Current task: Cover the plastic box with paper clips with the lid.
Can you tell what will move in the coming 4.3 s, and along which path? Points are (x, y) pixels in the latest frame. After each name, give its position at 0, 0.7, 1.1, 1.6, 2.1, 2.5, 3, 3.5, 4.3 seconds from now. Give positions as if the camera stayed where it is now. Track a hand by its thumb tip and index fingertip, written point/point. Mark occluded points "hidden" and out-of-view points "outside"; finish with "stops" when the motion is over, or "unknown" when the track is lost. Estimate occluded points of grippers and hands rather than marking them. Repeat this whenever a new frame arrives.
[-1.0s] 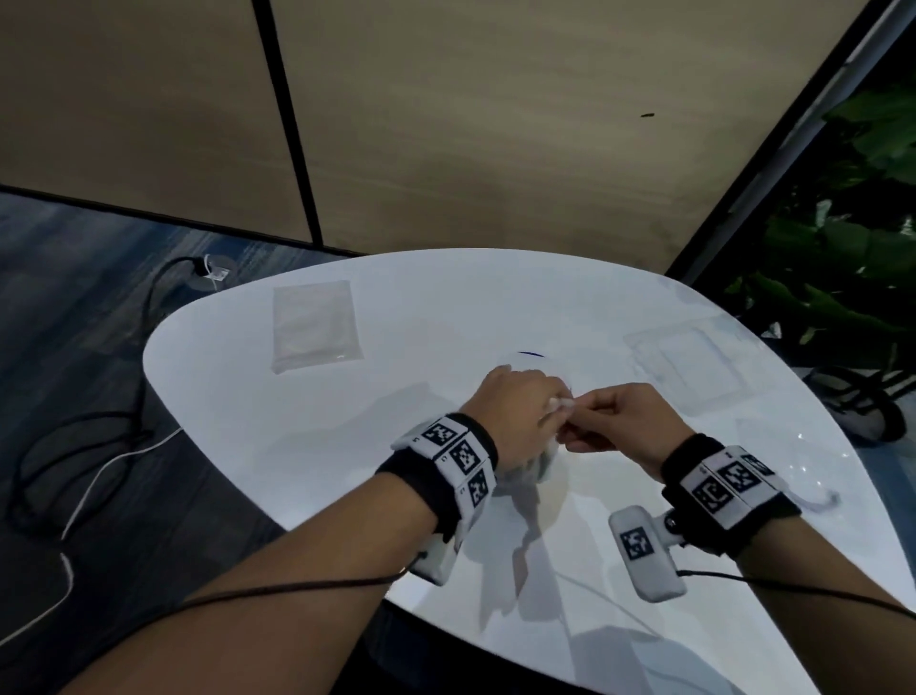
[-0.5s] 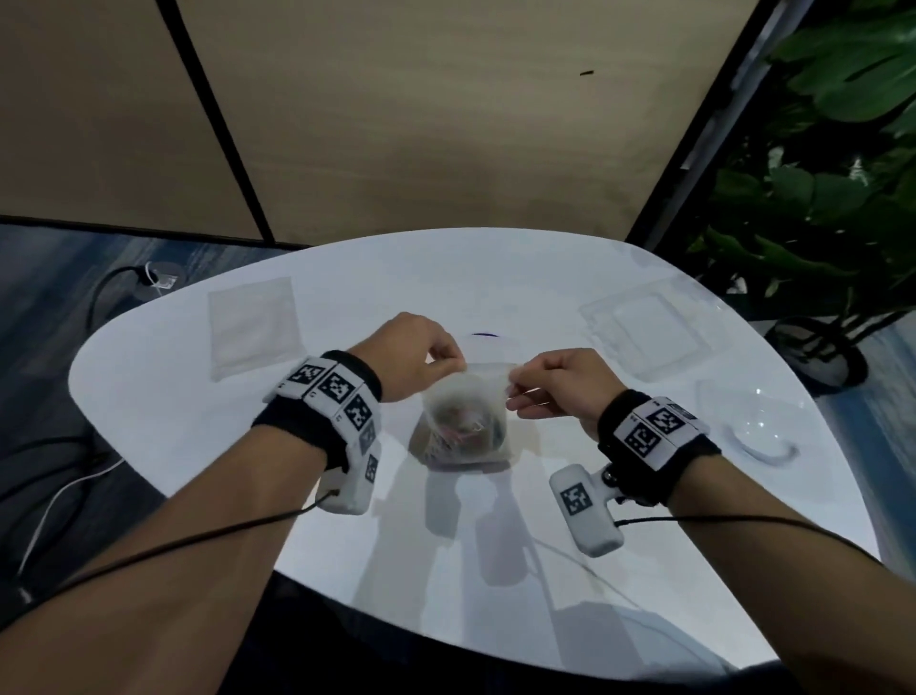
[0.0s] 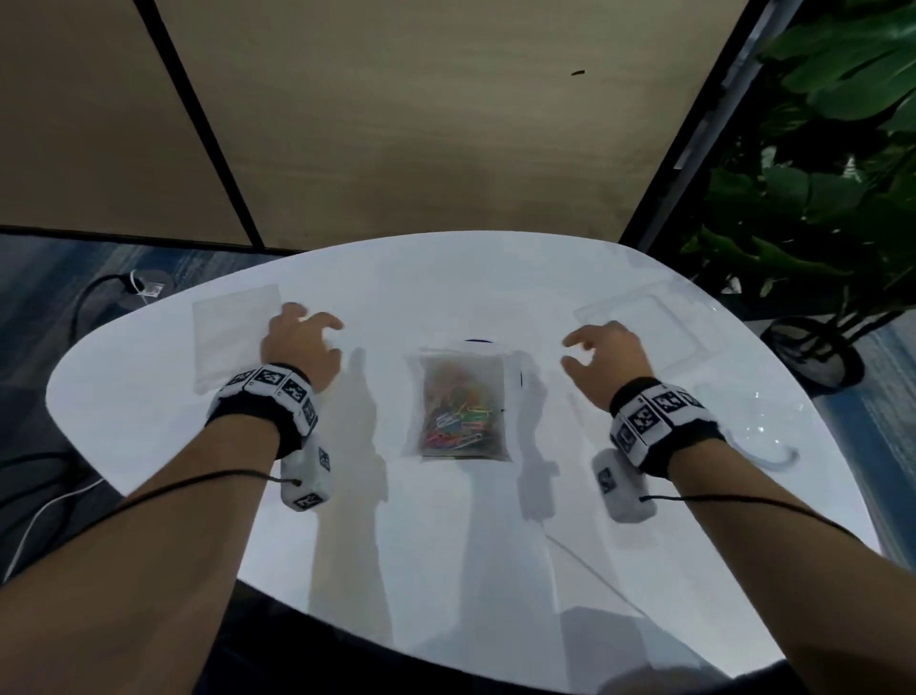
empty translucent bag: (236, 334) (265, 351) (526, 313) (606, 380) (567, 376) hidden hidden hidden hidden
clear plastic box: (647, 330) (605, 365) (553, 406) stops
clear plastic lid with handle: (753, 427) (753, 427) (753, 427) (753, 427) (729, 395) (606, 345) (564, 393) stops
left hand: (335, 348)/(335, 326) (284, 361)/(278, 369) (531, 348)/(509, 337) (587, 397)/(579, 375) (560, 377)/(531, 351) (544, 388)/(527, 367) (497, 357)/(492, 372) (514, 397)/(490, 371) (518, 396)/(494, 384)
right hand: (565, 358)/(567, 343) (575, 399)/(569, 381) (650, 389)/(648, 387) (720, 462)/(823, 446) (797, 382)/(824, 379) (660, 375)/(673, 348) (616, 419)/(625, 389) (612, 408)/(619, 382) (634, 400)/(637, 408)

